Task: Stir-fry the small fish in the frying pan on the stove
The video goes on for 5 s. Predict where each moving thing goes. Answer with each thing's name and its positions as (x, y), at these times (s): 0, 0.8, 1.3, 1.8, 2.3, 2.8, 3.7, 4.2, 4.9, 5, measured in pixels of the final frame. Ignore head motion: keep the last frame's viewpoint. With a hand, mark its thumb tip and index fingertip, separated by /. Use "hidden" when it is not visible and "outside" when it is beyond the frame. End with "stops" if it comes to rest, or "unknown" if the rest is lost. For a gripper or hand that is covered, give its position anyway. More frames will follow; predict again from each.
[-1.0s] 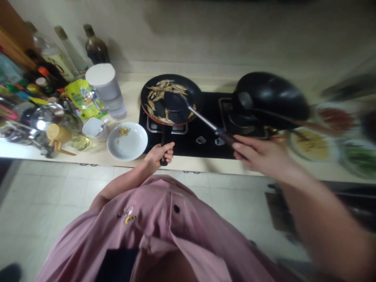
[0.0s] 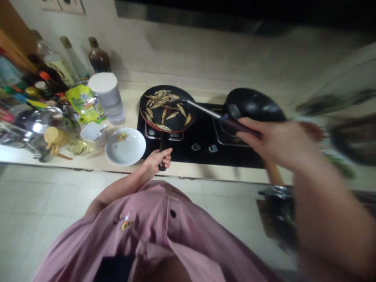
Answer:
black spatula with steel shaft: (209, 112) (192, 107) (199, 112) (198, 112) (192, 112) (193, 117) (199, 116) (207, 122) (202, 125) (204, 125)
right hand: (235, 132)/(235, 120) (202, 122)/(205, 114) (217, 135)/(220, 125) (216, 134)/(217, 123) (211, 133)/(212, 122) (217, 139)/(217, 129) (221, 139)/(220, 129) (238, 146)/(236, 136) (230, 148)/(230, 137) (233, 149)/(234, 139)

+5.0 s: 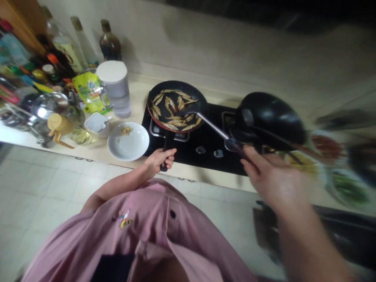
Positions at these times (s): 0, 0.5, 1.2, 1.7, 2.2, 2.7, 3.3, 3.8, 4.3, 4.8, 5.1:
black spatula with steel shaft: (214, 128) (185, 129) (200, 110) (192, 113) (190, 116) (194, 112) (176, 114) (207, 109) (193, 111) (187, 109) (196, 103)
right hand: (242, 157)/(245, 146) (204, 159)/(204, 150) (206, 135)/(212, 130) (201, 136)/(205, 130) (203, 142)/(205, 135) (207, 141)/(210, 133) (209, 139)/(198, 127) (232, 136)/(228, 126) (214, 137)/(213, 125) (203, 129)/(204, 119) (205, 126)/(208, 116)

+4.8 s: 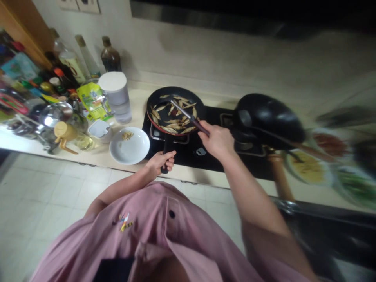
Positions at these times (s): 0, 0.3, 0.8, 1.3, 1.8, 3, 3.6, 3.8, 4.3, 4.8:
black spatula with steel shaft: (184, 113) (193, 107) (205, 120) (208, 130) (190, 129) (184, 130) (187, 136) (198, 133) (204, 129) (213, 126)
right hand: (201, 132)/(201, 122) (203, 128)/(205, 119) (212, 148)/(217, 140) (216, 163)/(219, 154) (204, 158)/(204, 147) (204, 160)/(204, 149) (211, 166)/(210, 155) (216, 165)/(218, 155) (217, 158)/(219, 148) (223, 151)/(226, 142)

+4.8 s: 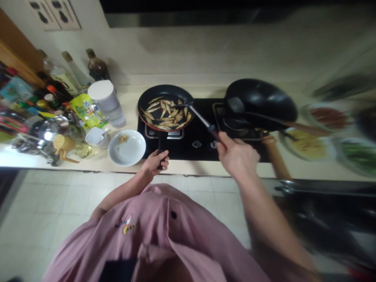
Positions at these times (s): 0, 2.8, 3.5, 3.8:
black spatula with steel shaft: (201, 118) (216, 120) (226, 131) (230, 135)
glass oil dispenser with yellow lid: (72, 146) (69, 125) (121, 116) (135, 114)
left hand: (171, 151)/(165, 154) (56, 124)/(54, 133) unknown
right hand: (215, 141)/(217, 132) (224, 160)/(228, 150) unknown

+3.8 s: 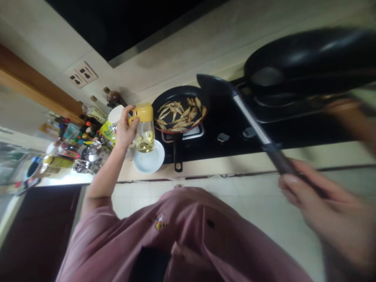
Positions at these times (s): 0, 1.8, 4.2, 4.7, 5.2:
black spatula with steel shaft: (253, 121) (265, 121) (285, 122) (272, 123) (279, 122)
glass oil dispenser with yellow lid: (145, 128) (160, 102) (159, 96) (142, 113) (168, 122)
left hand: (141, 117)/(136, 107) (160, 85)/(160, 81) (162, 80)/(161, 75) (142, 98)/(143, 93) (173, 107)/(175, 101)
right hand: (280, 176)/(294, 161) (295, 183)/(311, 168) (316, 190)/(332, 175) (305, 185)/(320, 171) (312, 186)/(331, 171)

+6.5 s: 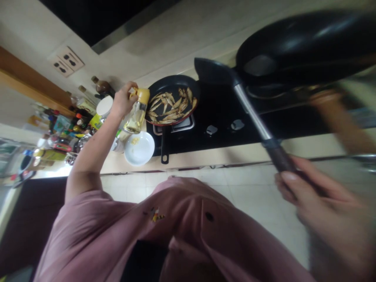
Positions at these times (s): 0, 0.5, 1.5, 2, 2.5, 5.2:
black spatula with steel shaft: (253, 114) (237, 113) (191, 106) (192, 107) (193, 109) (191, 103)
glass oil dispenser with yellow lid: (138, 110) (126, 121) (105, 147) (99, 156) stops
batch of small fish: (173, 105) (173, 105) (173, 105) (173, 105) (173, 105) (164, 107)
left hand: (136, 98)/(138, 90) (118, 113)/(110, 101) unknown
right hand: (278, 173)/(293, 158) (260, 167)/(274, 151) (208, 129)/(217, 119) unknown

